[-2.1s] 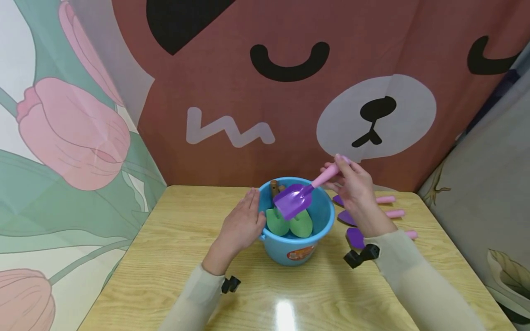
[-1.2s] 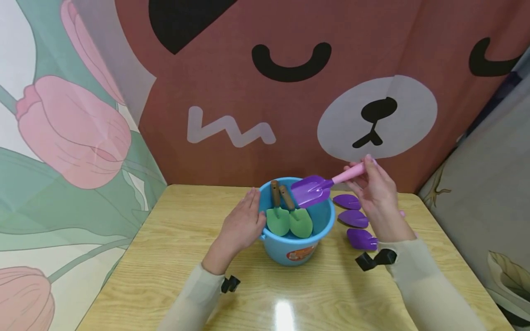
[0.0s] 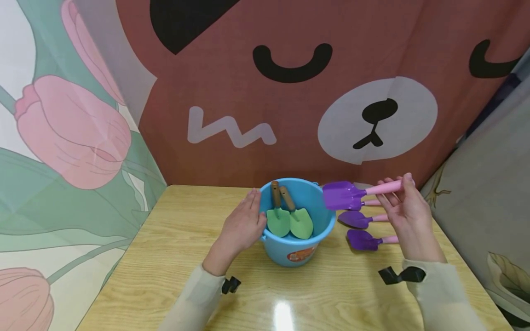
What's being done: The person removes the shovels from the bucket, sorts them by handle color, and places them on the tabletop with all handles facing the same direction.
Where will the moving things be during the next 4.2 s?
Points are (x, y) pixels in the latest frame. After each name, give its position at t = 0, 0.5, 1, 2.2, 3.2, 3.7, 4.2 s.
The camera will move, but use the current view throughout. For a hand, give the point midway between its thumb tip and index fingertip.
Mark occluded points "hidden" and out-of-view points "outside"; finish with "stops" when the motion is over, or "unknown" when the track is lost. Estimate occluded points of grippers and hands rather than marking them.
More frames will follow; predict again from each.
purple square shovel with pink handle: (357, 193) (370, 201) (375, 210) hidden (384, 242) (385, 246) (387, 251)
right hand: (407, 173) (421, 187) (425, 194) unknown

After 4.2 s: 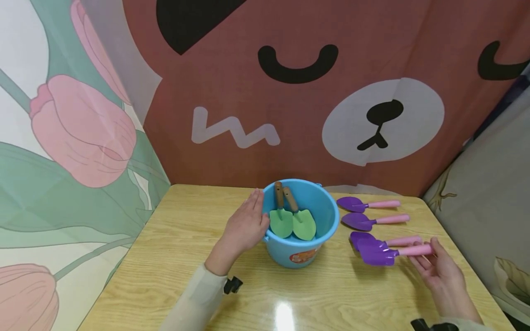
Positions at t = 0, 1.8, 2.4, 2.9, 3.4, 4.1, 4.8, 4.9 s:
purple square shovel with pink handle: (391, 254) (390, 267) stops

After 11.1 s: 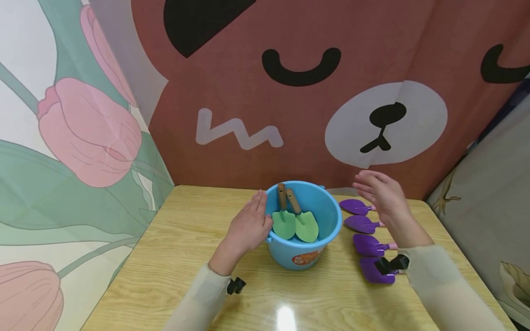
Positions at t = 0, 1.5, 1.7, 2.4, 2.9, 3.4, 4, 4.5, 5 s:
right hand: (362, 172) (326, 173) (323, 173) (310, 176) (302, 178) (297, 181) (289, 182) stops

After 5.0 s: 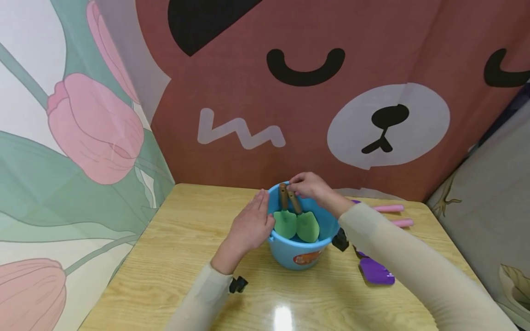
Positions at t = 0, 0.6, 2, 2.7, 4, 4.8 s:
right hand: (292, 186) (291, 191) (291, 191) (285, 186) (284, 191) (280, 202)

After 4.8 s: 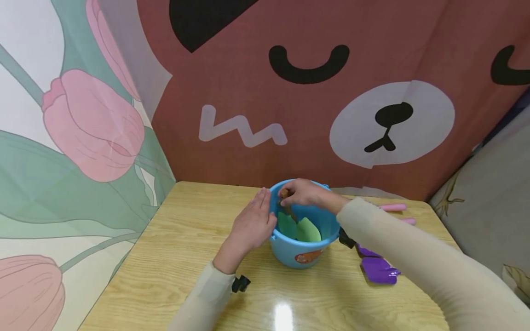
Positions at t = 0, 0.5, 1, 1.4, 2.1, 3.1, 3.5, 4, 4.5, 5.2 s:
green shovel with wooden handle: (287, 217) (284, 213) (285, 209) (288, 204) (297, 195) (311, 188) (320, 188) (336, 192) (350, 197) (363, 207)
right hand: (282, 201) (284, 194) (284, 186) (289, 179) (308, 165) (343, 164) (359, 171) (379, 178) (395, 186) (408, 196)

